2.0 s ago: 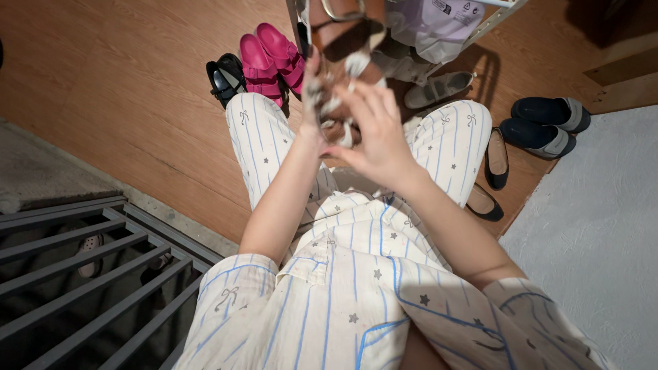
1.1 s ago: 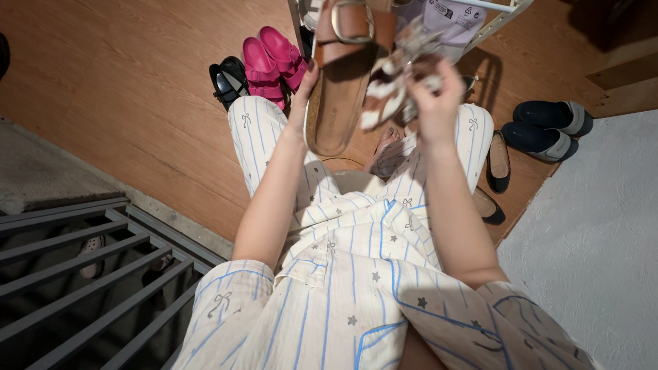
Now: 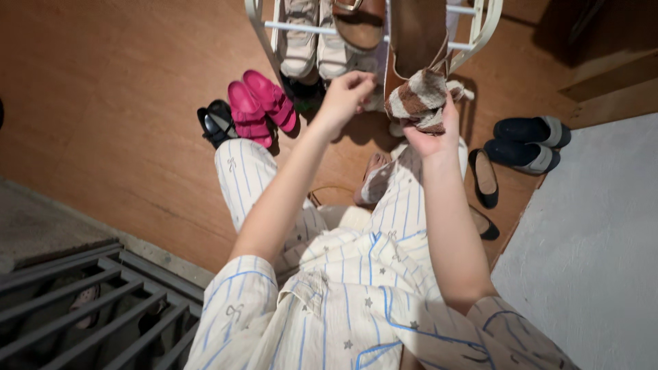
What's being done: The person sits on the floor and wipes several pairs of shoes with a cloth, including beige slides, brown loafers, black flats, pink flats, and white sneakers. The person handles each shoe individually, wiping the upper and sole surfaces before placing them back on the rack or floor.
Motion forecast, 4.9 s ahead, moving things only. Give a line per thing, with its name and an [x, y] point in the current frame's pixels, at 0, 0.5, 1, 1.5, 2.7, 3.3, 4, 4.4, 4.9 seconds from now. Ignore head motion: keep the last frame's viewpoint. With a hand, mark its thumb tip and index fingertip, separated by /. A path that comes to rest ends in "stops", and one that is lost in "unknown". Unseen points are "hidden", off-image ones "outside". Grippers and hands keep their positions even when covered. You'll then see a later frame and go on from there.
brown and white striped cloth: [422, 98] [421, 24] [433, 20] [432, 54] [303, 135] [257, 135] [254, 120] [254, 124] [259, 126]
brown buckled slide sandal: [416, 51] outside outside outside [256, 63] [219, 102] [228, 90] [231, 89] [235, 96]
brown buckled slide sandal: [359, 18] [359, 18] outside outside [180, 85] [175, 117] [190, 99] [207, 106] [210, 111]
left hand: [371, 80]/[377, 82] [364, 54]/[360, 45] [380, 43]/[364, 21] [389, 27]/[374, 23] [246, 123]/[235, 123] [219, 136]/[212, 138] [221, 114]/[216, 114] [240, 121]/[235, 123] [249, 127]/[240, 127]
right hand: [443, 85]/[429, 78] [447, 26]/[435, 20] [459, 27]/[444, 27] [456, 38]/[448, 39] [300, 108]/[302, 95] [252, 125]/[250, 120] [251, 111]/[250, 106] [253, 112]/[255, 104] [264, 112]/[264, 110]

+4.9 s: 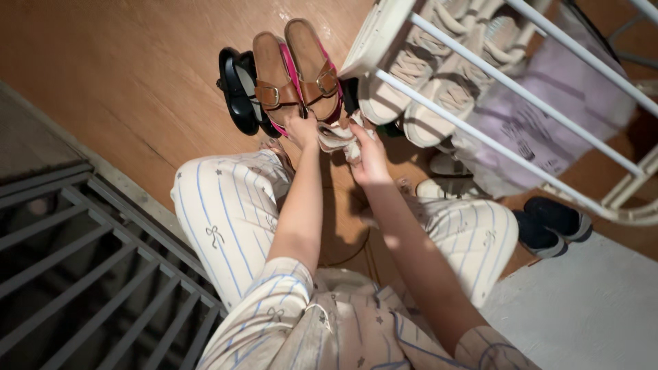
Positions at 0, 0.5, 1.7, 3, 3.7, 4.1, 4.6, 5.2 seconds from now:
brown and white striped cloth: [341, 138] [402, 157] [395, 207] [359, 250] [442, 247] [530, 193] [545, 142] [513, 189]
white and pale pink sneaker: [468, 74] [468, 74] [449, 144] [471, 154] [495, 138] [498, 146] [422, 148] [407, 149]
left hand: [311, 111]/[298, 107] [357, 114]/[345, 112] [441, 164]/[443, 128] [423, 150]/[447, 148] [414, 150]/[472, 145] [456, 193]/[491, 169] [434, 174]/[416, 187] [452, 227]/[425, 213]
right hand: [354, 126]/[353, 120] [417, 148]/[409, 143] [419, 197]/[415, 188] [360, 255]/[357, 244] [438, 240]/[435, 226] [490, 204]/[585, 189] [551, 167]/[580, 142] [517, 203]/[524, 177]

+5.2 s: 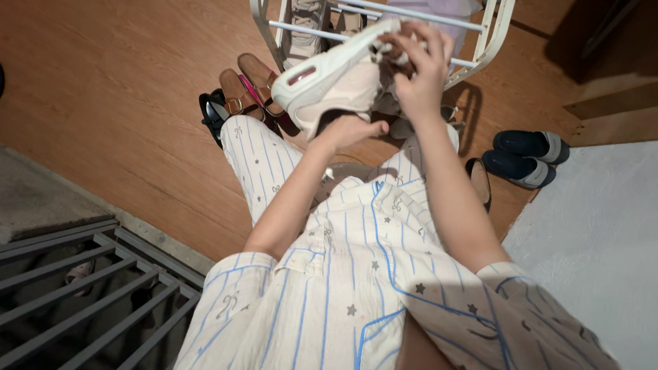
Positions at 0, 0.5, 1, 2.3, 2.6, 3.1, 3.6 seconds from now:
brown and white striped cloth: [393, 57] [389, 41] [396, 35] [424, 35] [365, 58] [437, 29] [377, 53]
white and pale pink sneaker: [334, 82] [332, 89] [339, 81] [344, 85] [337, 90] [349, 83] [340, 76]
left hand: [386, 127]/[371, 135] [391, 139]/[379, 114] [395, 126]/[379, 82] [395, 138]/[390, 132] [398, 135]/[386, 104] [389, 123]/[376, 130] [361, 116]/[361, 118]
right hand: [404, 70]/[392, 42] [393, 61]/[403, 30] [404, 44]/[406, 27] [430, 38]/[429, 25] [381, 74]/[372, 64] [441, 34]/[441, 22] [396, 57]/[391, 39]

